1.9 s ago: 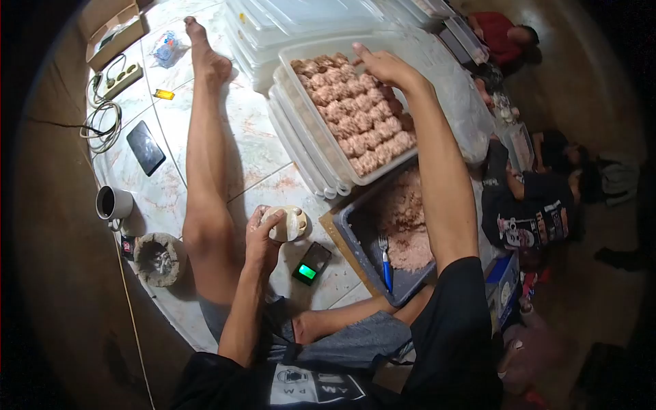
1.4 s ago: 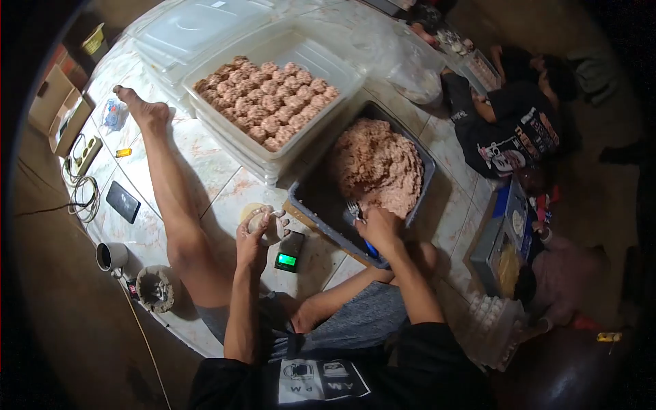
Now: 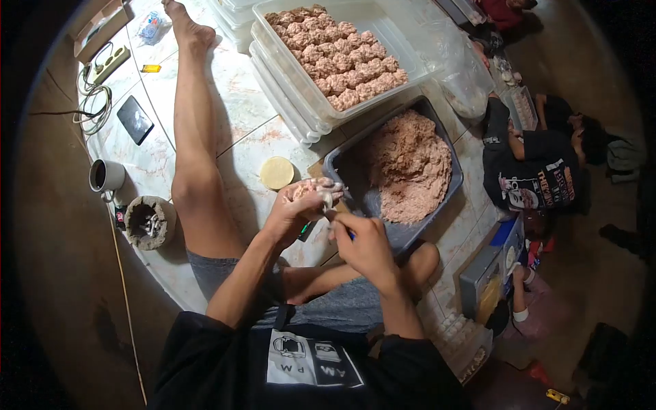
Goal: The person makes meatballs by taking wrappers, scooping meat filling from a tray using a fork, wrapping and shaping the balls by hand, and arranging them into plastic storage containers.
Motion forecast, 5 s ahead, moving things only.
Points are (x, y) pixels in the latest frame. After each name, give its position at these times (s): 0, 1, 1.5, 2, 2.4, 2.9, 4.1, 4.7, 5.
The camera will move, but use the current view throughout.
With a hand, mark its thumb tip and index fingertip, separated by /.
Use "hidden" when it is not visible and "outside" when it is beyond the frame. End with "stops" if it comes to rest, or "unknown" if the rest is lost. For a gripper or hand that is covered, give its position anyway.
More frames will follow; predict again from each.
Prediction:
metal fork with blue handle: (339, 220) (325, 213) (341, 217) (389, 219) (317, 216) (321, 215) (346, 218) stops
round wrapper with meat filling: (310, 193) (305, 190) (307, 190) (304, 190) (301, 192) (306, 200) (322, 209) (302, 194) (301, 201)
left hand: (319, 191)/(327, 182) (275, 168)/(309, 168) (319, 186)/(325, 173) (274, 170)/(309, 173) (256, 162)/(311, 174) (271, 162)/(316, 184) (329, 222)/(324, 204) (330, 216)/(316, 192) (329, 215)/(312, 197)
right hand: (337, 224)/(332, 217) (329, 222)/(329, 217) (349, 223)/(347, 219) (392, 225)/(391, 219) (320, 226)/(319, 221) (327, 223)/(326, 218) (337, 227)/(331, 226) (353, 230)/(352, 221) (347, 230)/(346, 225)

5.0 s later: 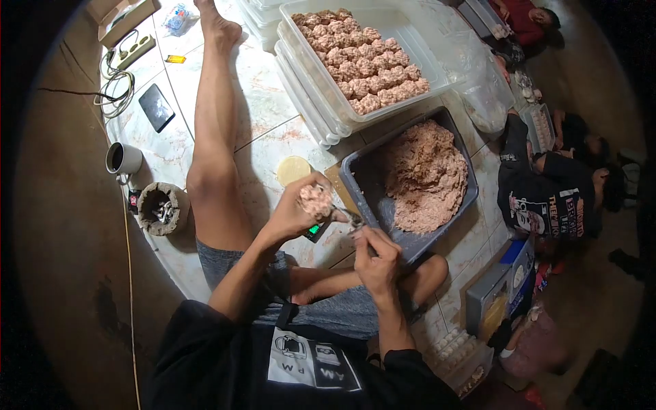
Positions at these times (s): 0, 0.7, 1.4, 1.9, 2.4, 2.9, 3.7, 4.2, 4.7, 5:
metal fork with blue handle: (359, 224) (371, 226) (358, 228) (355, 233) (354, 235) (402, 212) hidden hidden (395, 206) (402, 201)
round wrapper with meat filling: (316, 201) (325, 203) (331, 219) (327, 217) (335, 221) (319, 213) (329, 207) stops
left hand: (342, 217)/(327, 198) (349, 223)/(332, 202) (335, 229)/(329, 220) (346, 223)/(333, 214) (355, 232)/(349, 222) (345, 211)/(326, 213) (329, 222)/(333, 203) (305, 181)/(303, 170) (288, 159)/(289, 160) (286, 160)/(308, 159)
right hand: (359, 233)/(358, 228) (369, 233)/(367, 234) (362, 231)/(369, 238) (358, 236)/(360, 240) (361, 243)/(362, 242) (409, 216)/(411, 215) (405, 216)/(406, 216) (405, 217)/(401, 217) (397, 217)/(394, 217) (409, 211)/(408, 203)

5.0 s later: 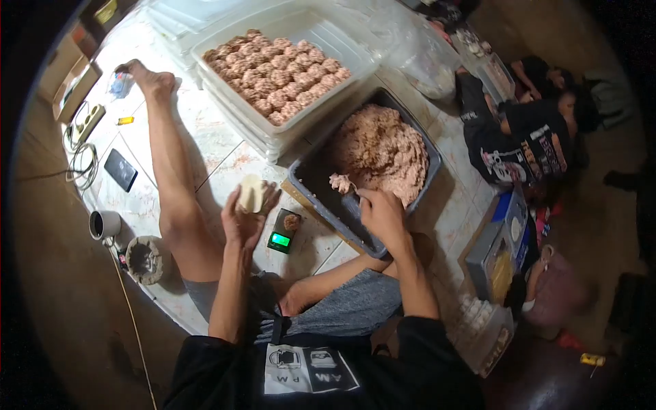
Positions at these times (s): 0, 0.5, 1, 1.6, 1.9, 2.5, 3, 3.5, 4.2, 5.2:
metal fork with blue handle: (357, 192) (303, 222) (313, 225) (310, 227) (316, 227) (320, 229) (328, 220) (332, 235) (326, 227) (325, 238)
round wrapper with meat filling: (251, 195) (281, 213) (276, 214) (284, 218) (290, 221) (291, 229) (296, 238) (281, 220) (275, 220) (284, 223)
left hand: (234, 187)/(256, 180) (247, 195)/(282, 197) (250, 194)/(284, 200) (258, 191)/(297, 205) (268, 195)/(301, 210) (274, 195)/(303, 221) (257, 204)/(301, 210) (298, 218)/(290, 216) (300, 222)/(286, 218) (308, 238)/(291, 213)
right hand: (366, 199)/(364, 192) (306, 228)/(304, 220) (317, 233)/(316, 227) (316, 233)/(315, 226) (321, 231)/(322, 228) (325, 232)/(326, 227) (314, 233)/(317, 236) (335, 233)/(336, 234) (329, 237)/(329, 231) (328, 245)/(326, 236)

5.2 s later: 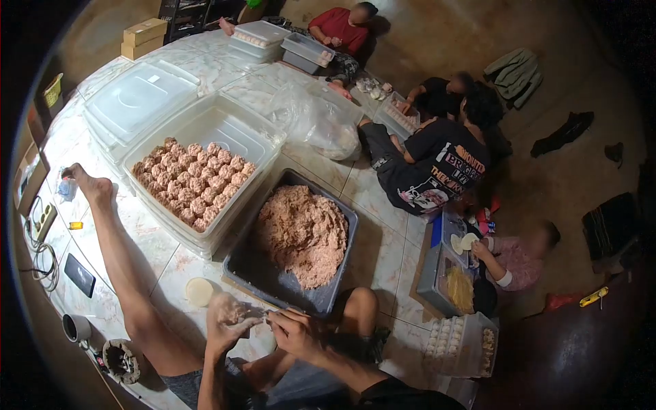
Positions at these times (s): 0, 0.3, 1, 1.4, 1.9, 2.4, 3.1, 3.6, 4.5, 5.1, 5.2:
left hand: (254, 320)/(233, 302) (247, 314)/(236, 304) (261, 319)/(248, 302) (244, 308)/(231, 306) (243, 305)/(229, 304) (244, 305)/(230, 307) (240, 306)/(226, 306) (252, 310)/(239, 297) (257, 324)/(247, 312) (257, 314)/(249, 307) (252, 316)/(248, 306)
right hand: (272, 322)/(268, 315) (271, 327)/(269, 324) (275, 325)/(274, 320) (280, 318)/(279, 312) (279, 320)/(279, 314) (276, 322)/(277, 316) (276, 322)/(277, 316) (275, 323)/(276, 316) (273, 329)/(270, 320) (282, 316)/(281, 312) (281, 317)/(281, 313)

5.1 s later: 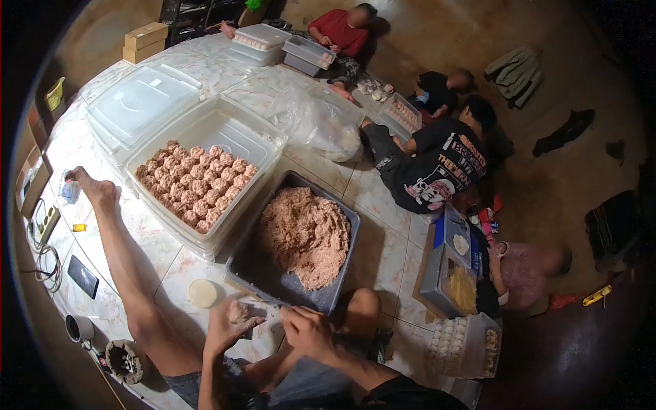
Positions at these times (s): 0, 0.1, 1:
metal fork with blue handle: (277, 312) (277, 311) (259, 318)
left hand: (259, 315)/(251, 308) (254, 316)/(250, 307) (252, 316)/(238, 313)
right hand: (284, 317)/(283, 313) (283, 318)/(283, 314) (261, 318)/(271, 323)

